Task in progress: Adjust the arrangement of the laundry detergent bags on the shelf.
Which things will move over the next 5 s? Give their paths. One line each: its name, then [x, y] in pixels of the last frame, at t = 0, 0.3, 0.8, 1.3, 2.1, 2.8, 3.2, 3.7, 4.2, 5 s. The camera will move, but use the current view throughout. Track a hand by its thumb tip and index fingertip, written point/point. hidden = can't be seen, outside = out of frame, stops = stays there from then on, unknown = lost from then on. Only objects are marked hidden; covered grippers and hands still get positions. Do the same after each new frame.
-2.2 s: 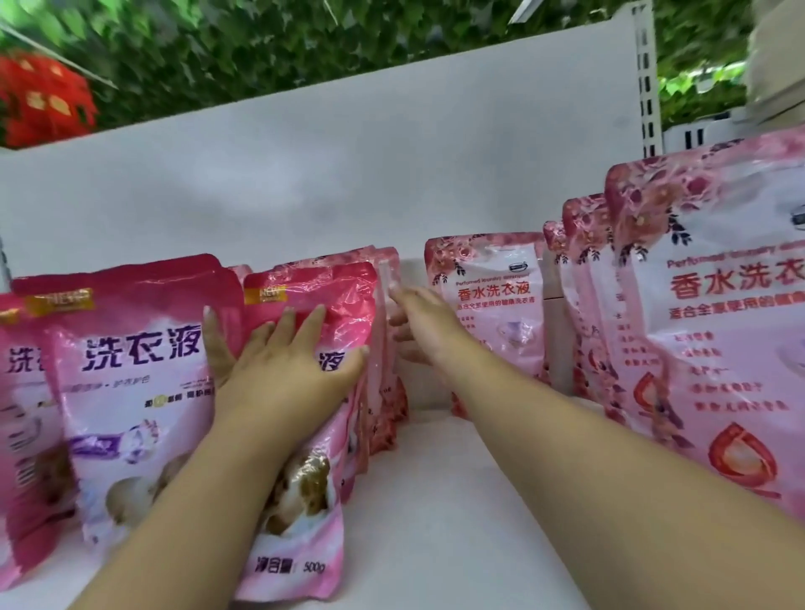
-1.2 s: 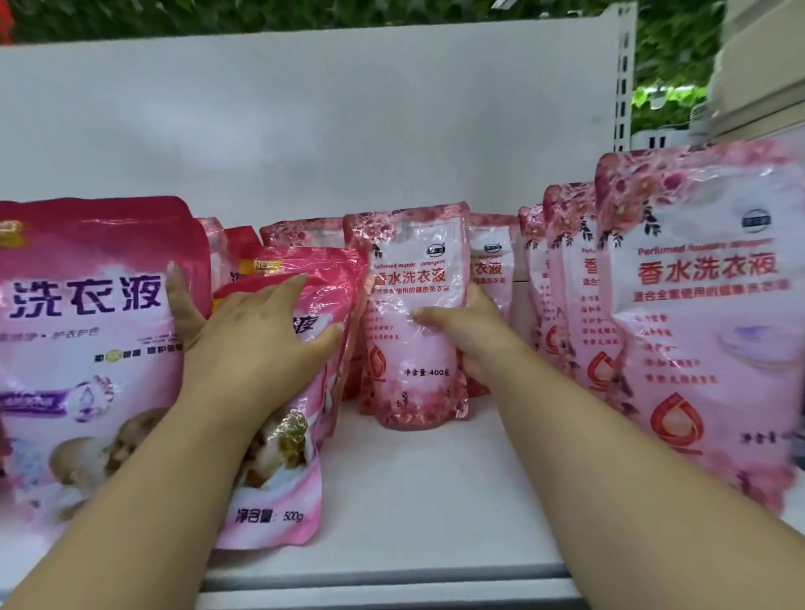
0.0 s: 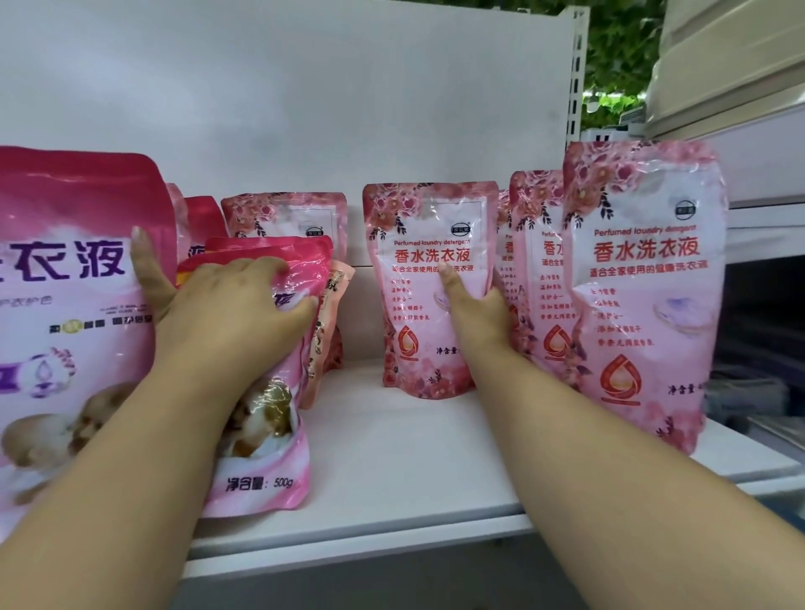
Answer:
light pink floral detergent pouch: [431, 289] [433, 287] [384, 264] stops
light pink floral detergent pouch: [288, 224] [288, 224] [288, 224] [291, 206] [370, 144] [446, 305] [455, 302] [467, 299] [453, 292] [457, 284]
magenta baby-print detergent pouch: [262, 396] [269, 392] [277, 389] [275, 394] [244, 404] stops
left hand: [311, 290]/[284, 255] [311, 288]/[285, 262] [316, 277]/[290, 280] [310, 288]/[291, 276] [400, 220]/[353, 178] [457, 388]/[364, 326] [469, 385]/[399, 316] [479, 389]/[420, 318] [463, 372]/[403, 322] [224, 462]/[244, 396]
right hand: [442, 262]/[459, 279] [436, 261]/[502, 255] [288, 175]/[320, 200] [302, 175]/[308, 175] [394, 9]/[409, 11] [470, 288]/[459, 317] [497, 298]/[484, 313] [476, 316]/[473, 322] [452, 304]/[455, 311] [361, 438]/[376, 443]

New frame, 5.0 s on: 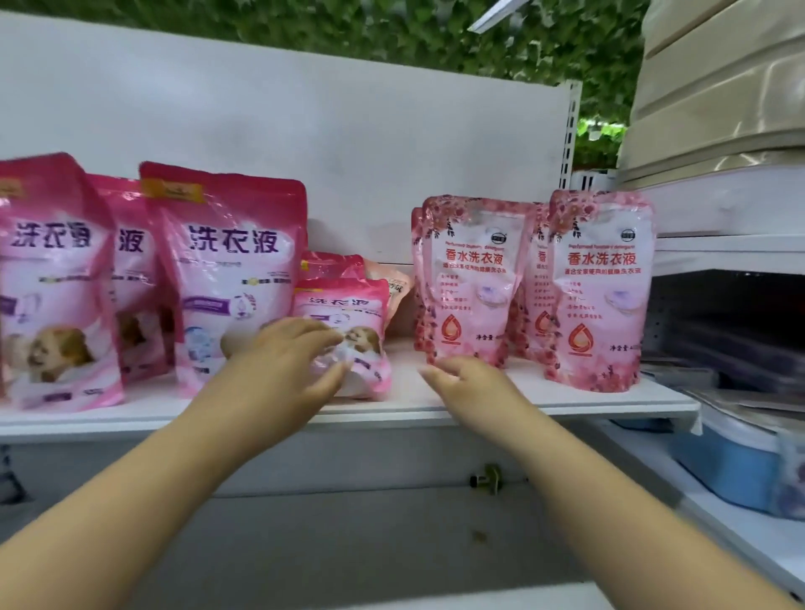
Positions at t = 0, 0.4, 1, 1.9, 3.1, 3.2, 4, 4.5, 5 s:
light pink floral detergent pouch: hidden hidden hidden [241, 201] [241, 201] [241, 201] [241, 201] [239, 187] [327, 103]
magenta baby-print detergent pouch: [230, 274] [230, 274] [247, 318] [251, 316] [247, 309] [248, 322] [248, 317] [248, 317] [244, 294]
left hand: [359, 354]/[355, 329] [162, 422]/[194, 412] [79, 190]/[81, 114] [227, 277]/[164, 214] [282, 189]/[267, 193] [282, 224]/[266, 197] [271, 223]/[269, 195] [265, 209]/[259, 202] [284, 189]/[272, 190]
right hand: [419, 362]/[422, 374] [298, 366]/[328, 328] [145, 265]/[200, 215] [251, 231]/[253, 225] [282, 209]/[283, 217] [281, 194]/[288, 202] [254, 164]/[259, 180] [255, 173]/[260, 179] [359, 1]/[363, 11]

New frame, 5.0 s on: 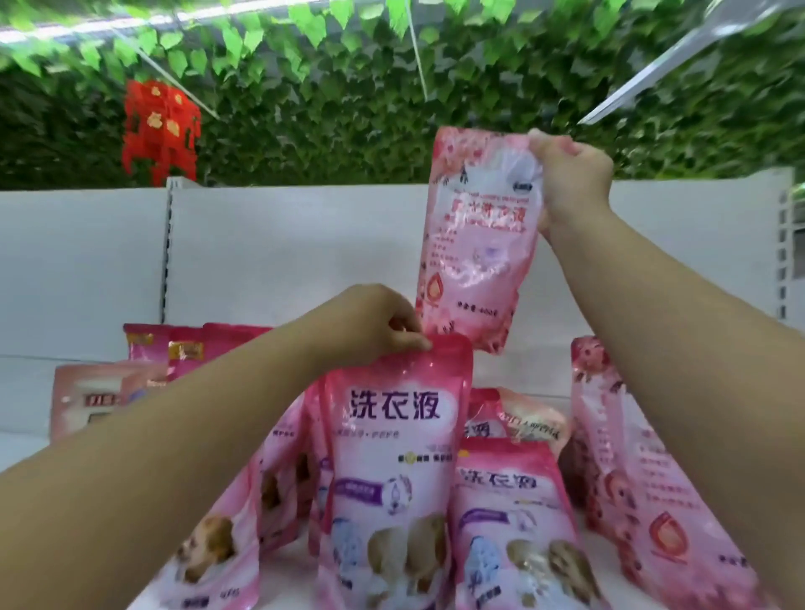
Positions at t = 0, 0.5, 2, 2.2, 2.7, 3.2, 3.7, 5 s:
light pink floral detergent pouch: [479, 239] [549, 255] [754, 492] [751, 493] [771, 497] [787, 497] stops
magenta baby-print detergent pouch: [518, 528] [518, 528] [518, 528] [518, 528] [518, 528] [518, 528] outside [339, 473]
magenta baby-print detergent pouch: [484, 418] [484, 418] [484, 418] [484, 418] [484, 418] [484, 418] [484, 418] [468, 479]
left hand: [439, 341]/[422, 337] [381, 397]/[398, 362] outside/[685, 485] outside/[684, 496] outside/[685, 475] outside/[527, 551] outside [359, 514]/[311, 513]
right hand: [520, 140]/[527, 149] [590, 98]/[598, 106] outside/[757, 490] [789, 552]/[756, 505] [799, 557]/[772, 502] [641, 588]/[622, 546] [572, 590]/[583, 598] [464, 470]/[477, 479]

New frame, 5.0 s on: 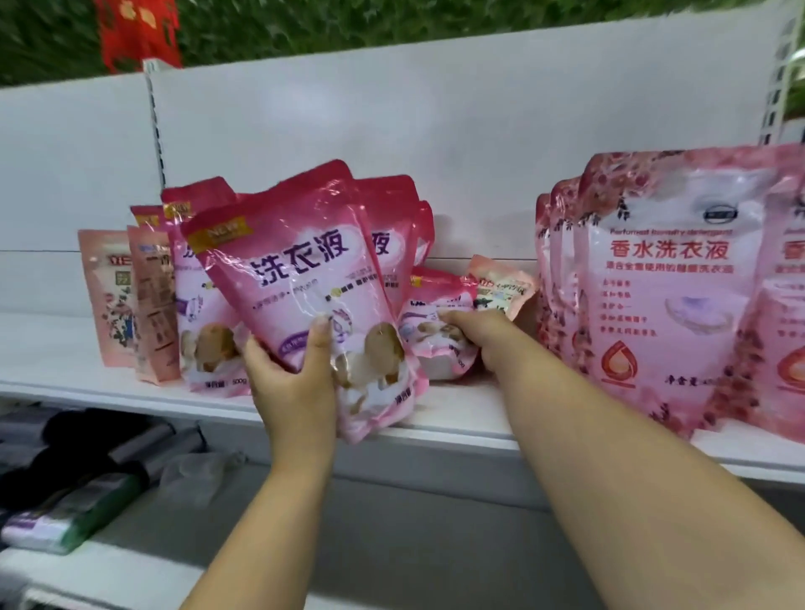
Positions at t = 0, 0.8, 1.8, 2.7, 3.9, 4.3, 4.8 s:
magenta baby-print detergent pouch: [314, 302] [308, 299] [303, 302] [297, 303] stops
magenta baby-print detergent pouch: [436, 325] [502, 293] [391, 289] [412, 292] [376, 283] [381, 277] [381, 277]
small peach detergent pouch: [501, 292] [501, 292] [501, 292] [501, 292] [501, 292] [475, 321] [463, 257]
left hand: [321, 313]/[285, 315] [316, 314]/[276, 317] [312, 301]/[270, 302] stops
right hand: [431, 314]/[445, 326] [461, 317]/[487, 274] [441, 247]/[398, 281] [437, 196]/[418, 221] [378, 207]/[380, 226] [478, 297]/[499, 322] [478, 246]/[467, 263]

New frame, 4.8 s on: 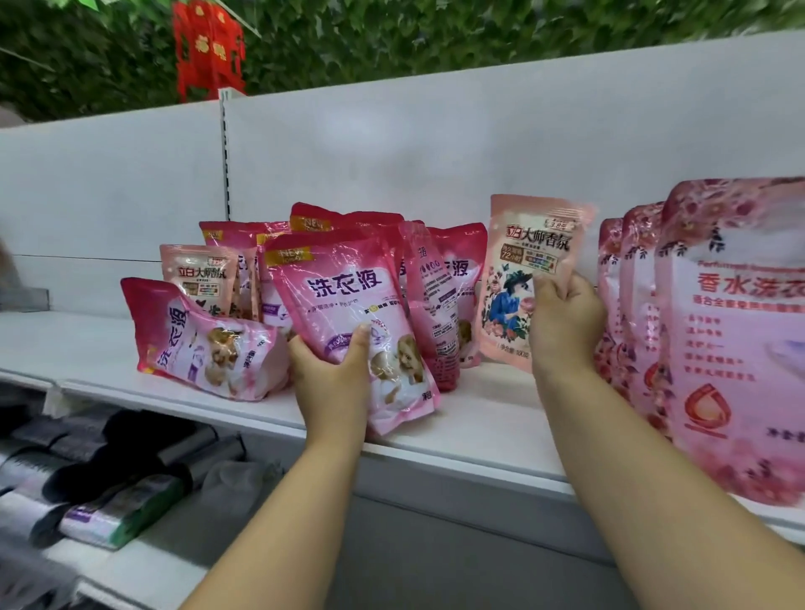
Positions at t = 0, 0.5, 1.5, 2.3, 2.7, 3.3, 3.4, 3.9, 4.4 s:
magenta baby-print detergent pouch: [355, 327] [358, 326] [473, 318] [505, 315] [547, 305] [551, 303] [553, 304] [534, 299] [532, 297]
small peach detergent pouch: [528, 283] [581, 326] [639, 363] [731, 365] outside outside outside outside outside
left hand: [365, 319]/[328, 325] [370, 319]/[335, 319] [497, 343]/[436, 307] [519, 325]/[473, 308] [552, 327]/[520, 301] [558, 354]/[538, 322] [560, 352]/[543, 319] [539, 337]/[511, 308] [534, 310]/[480, 295]
right hand: [541, 272]/[530, 289] [588, 308]/[592, 342] [641, 360]/[632, 377] [686, 404]/[699, 411] outside outside outside outside outside

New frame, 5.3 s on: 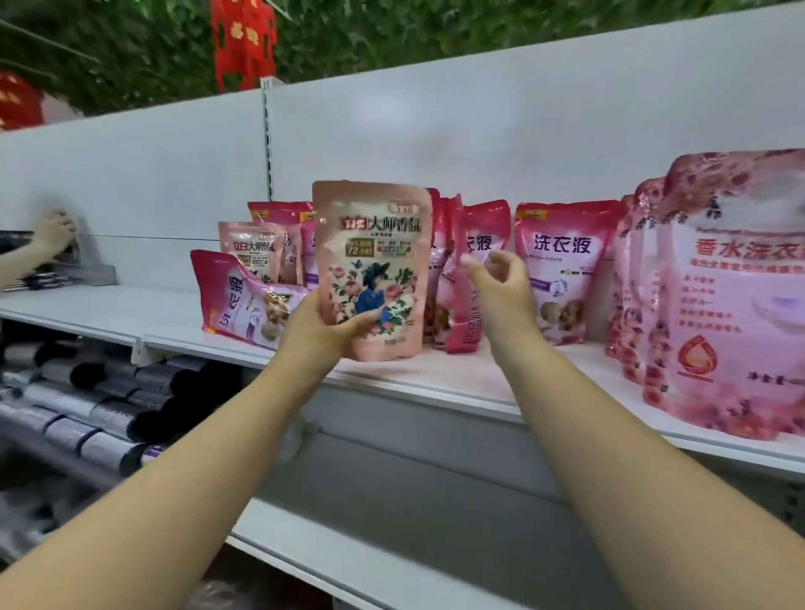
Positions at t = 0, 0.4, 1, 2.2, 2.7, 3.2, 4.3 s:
magenta baby-print detergent pouch: [462, 277] [461, 274] [500, 274] [550, 276] [563, 273] [562, 275] [585, 258]
small peach detergent pouch: [372, 270] [365, 291] [390, 290] [386, 289] [386, 287] [386, 288] [506, 271]
left hand: [382, 312]/[366, 296] [375, 322]/[351, 300] [399, 323]/[374, 305] [394, 319]/[367, 305] [395, 318]/[367, 303] [395, 319]/[360, 301] [411, 300]/[344, 262]
right hand: [464, 248]/[473, 249] [448, 294]/[473, 278] [491, 308]/[523, 286] [519, 313]/[583, 286] [530, 316]/[607, 287] [537, 321]/[596, 294] [504, 289]/[506, 289]

